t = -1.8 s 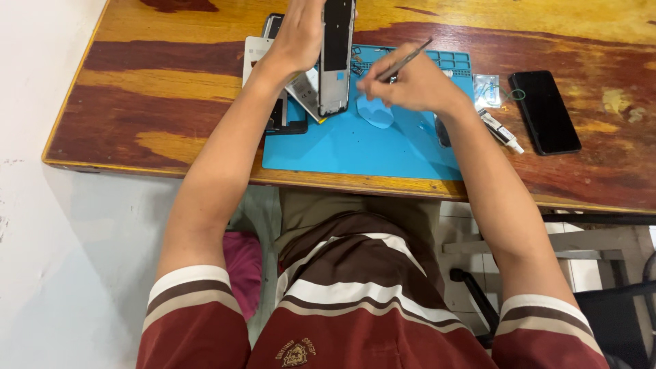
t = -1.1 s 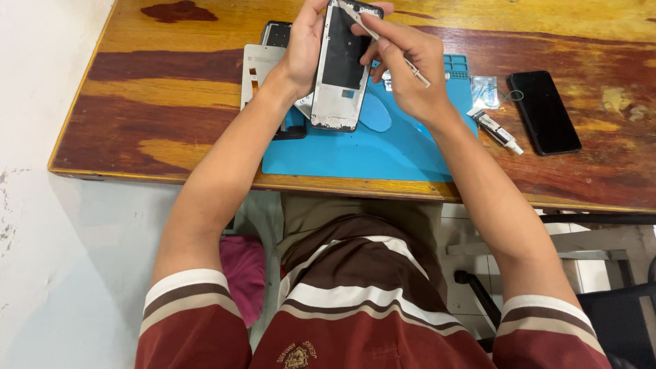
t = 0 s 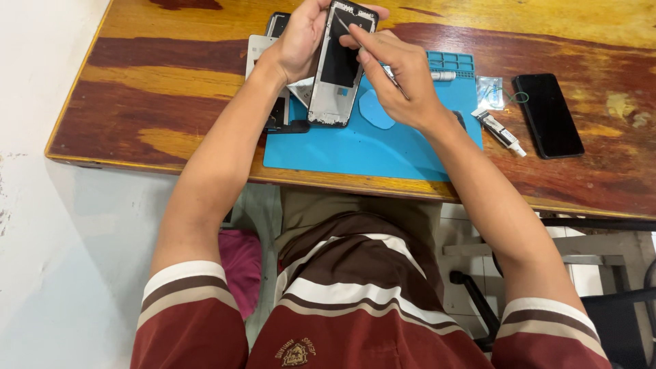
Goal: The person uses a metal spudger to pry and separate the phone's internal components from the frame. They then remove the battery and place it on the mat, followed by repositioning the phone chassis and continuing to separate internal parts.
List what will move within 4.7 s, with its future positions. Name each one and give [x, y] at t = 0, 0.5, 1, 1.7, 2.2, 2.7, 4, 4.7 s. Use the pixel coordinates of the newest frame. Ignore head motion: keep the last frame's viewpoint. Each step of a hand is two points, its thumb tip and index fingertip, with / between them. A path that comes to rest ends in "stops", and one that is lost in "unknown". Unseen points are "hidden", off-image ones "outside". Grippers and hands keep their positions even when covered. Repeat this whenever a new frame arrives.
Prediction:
metal spudger: [371, 56] [369, 64] [365, 78] [353, 101] [361, 93] stops
left hand: outside/[379, 15] outside/[372, 16] outside/[365, 16] stops
right hand: [363, 56]/[350, 25] [360, 63]/[342, 44] [350, 76]/[334, 61] [335, 105]/[320, 99] [341, 95]/[335, 92] stops

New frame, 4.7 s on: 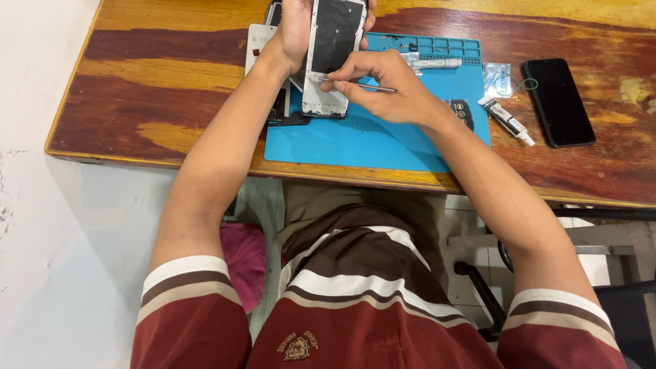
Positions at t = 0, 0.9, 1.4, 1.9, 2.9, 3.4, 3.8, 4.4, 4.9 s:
metal spudger: [359, 84] [362, 77] [357, 87] [352, 97] [356, 83] [352, 74] [335, 86] [334, 89] [338, 94]
left hand: outside/[366, 6] outside/[367, 10] outside/[362, 9] outside/[354, 19] outside/[361, 5] outside/[361, 8] outside/[367, 11] stops
right hand: [338, 85]/[335, 86] [341, 75]/[336, 75] [333, 82]/[328, 88] [329, 95]/[324, 103] [331, 86]/[320, 83] [323, 90]/[314, 84] [316, 100]/[310, 101] [321, 107]/[323, 108] [323, 105]/[324, 108]

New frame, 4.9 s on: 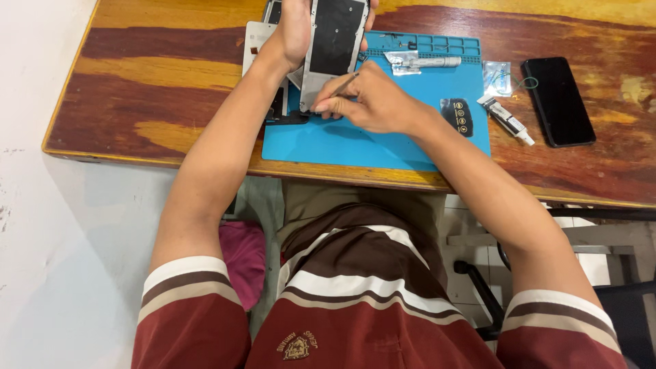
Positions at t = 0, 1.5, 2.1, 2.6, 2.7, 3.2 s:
black and silver phone chassis: [333, 52] [334, 54] [336, 54] [343, 54] stops
metal spudger: [336, 92] [354, 82] [353, 85] [418, 30] [421, 22] [434, 11]
left hand: outside/[366, 10] outside/[365, 22] outside/[368, 19] outside/[374, 19] outside/[373, 19] outside/[379, 6]
right hand: [321, 104]/[323, 107] [338, 99]/[350, 106] [342, 104]/[345, 102] [379, 42]/[381, 46] [390, 23]/[389, 20] [399, 13]/[397, 15]

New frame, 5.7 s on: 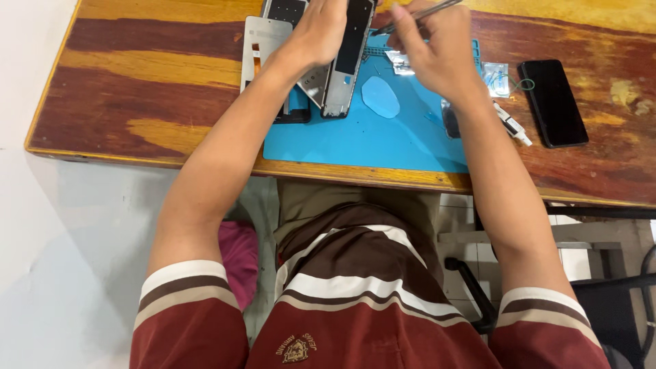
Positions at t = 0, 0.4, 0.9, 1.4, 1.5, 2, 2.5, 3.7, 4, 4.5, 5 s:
metal spudger: [418, 15] [412, 16] [413, 15] [413, 16] [413, 16] [411, 19] [399, 22] [370, 43] [359, 66] [401, 16] [423, 8]
left hand: outside outside/[369, 14] [354, 1]/[361, 6] [354, 1]/[361, 3] [355, 2]/[363, 3] [355, 0]/[364, 4] [356, 1]/[364, 7] outside/[360, 8] outside/[357, 8] outside/[361, 4] outside/[363, 3]
right hand: [396, 10]/[385, 26] [390, 13]/[382, 23] [391, 13]/[384, 25] [393, 17]/[383, 24] [392, 17]/[384, 28] [389, 19]/[384, 29] [381, 22]/[381, 36] [351, 65]/[363, 82] [344, 84]/[360, 99] [379, 20]/[377, 36] [390, 6]/[386, 5]

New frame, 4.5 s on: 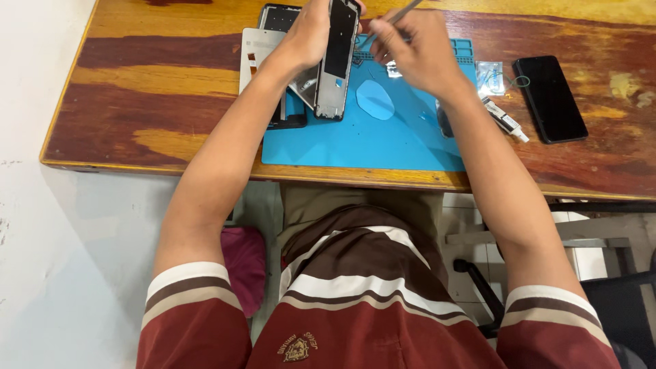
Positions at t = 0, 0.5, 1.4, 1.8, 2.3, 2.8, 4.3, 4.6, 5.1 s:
black and silver phone chassis: [338, 58] [340, 60] [340, 58] [340, 60] [304, 26] [304, 30] [323, 37] [332, 39] [353, 57]
metal spudger: [394, 21] [414, 12] [407, 19] [387, 29] [375, 59] [382, 73] [382, 73] [382, 73] [394, 82]
left hand: outside/[356, 11] outside/[358, 10] outside/[354, 1] outside/[360, 8] outside outside outside outside outside/[390, 2]
right hand: [373, 26]/[372, 41] [383, 12]/[379, 11] [376, 20]/[373, 24] [365, 39]/[368, 54] [380, 72]/[396, 72] [374, 103]/[378, 90] outside [598, 136]/[570, 121] [402, 92]/[405, 85]

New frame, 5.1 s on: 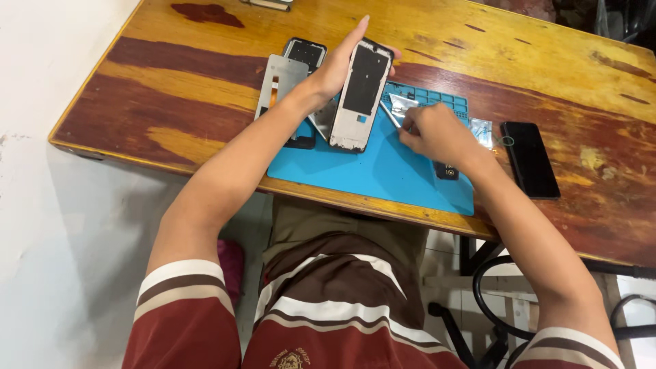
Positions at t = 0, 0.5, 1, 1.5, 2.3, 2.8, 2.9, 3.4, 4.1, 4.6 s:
black and silver phone chassis: [362, 95] [352, 83] [372, 121] [373, 129] [366, 137] [365, 117] stops
metal spudger: [396, 123] [425, 82] [432, 113] [430, 126] [421, 126] [381, 163] [382, 171] [376, 184] [377, 173] [388, 165]
left hand: [363, 19]/[401, 55] [337, 8]/[392, 40] [373, 41]/[414, 85] [382, 49]/[422, 95] [383, 58]/[415, 94] [376, 49]/[408, 88] [374, 48]/[406, 88] stops
right hand: [401, 133]/[404, 128] [429, 112]/[427, 109] [406, 95]/[412, 88] [400, 96]/[406, 88] [391, 103]/[393, 88] [352, 149]/[350, 135] [347, 154]/[345, 141] [340, 182]/[331, 167] [346, 179]/[336, 163] [354, 169]/[354, 164]

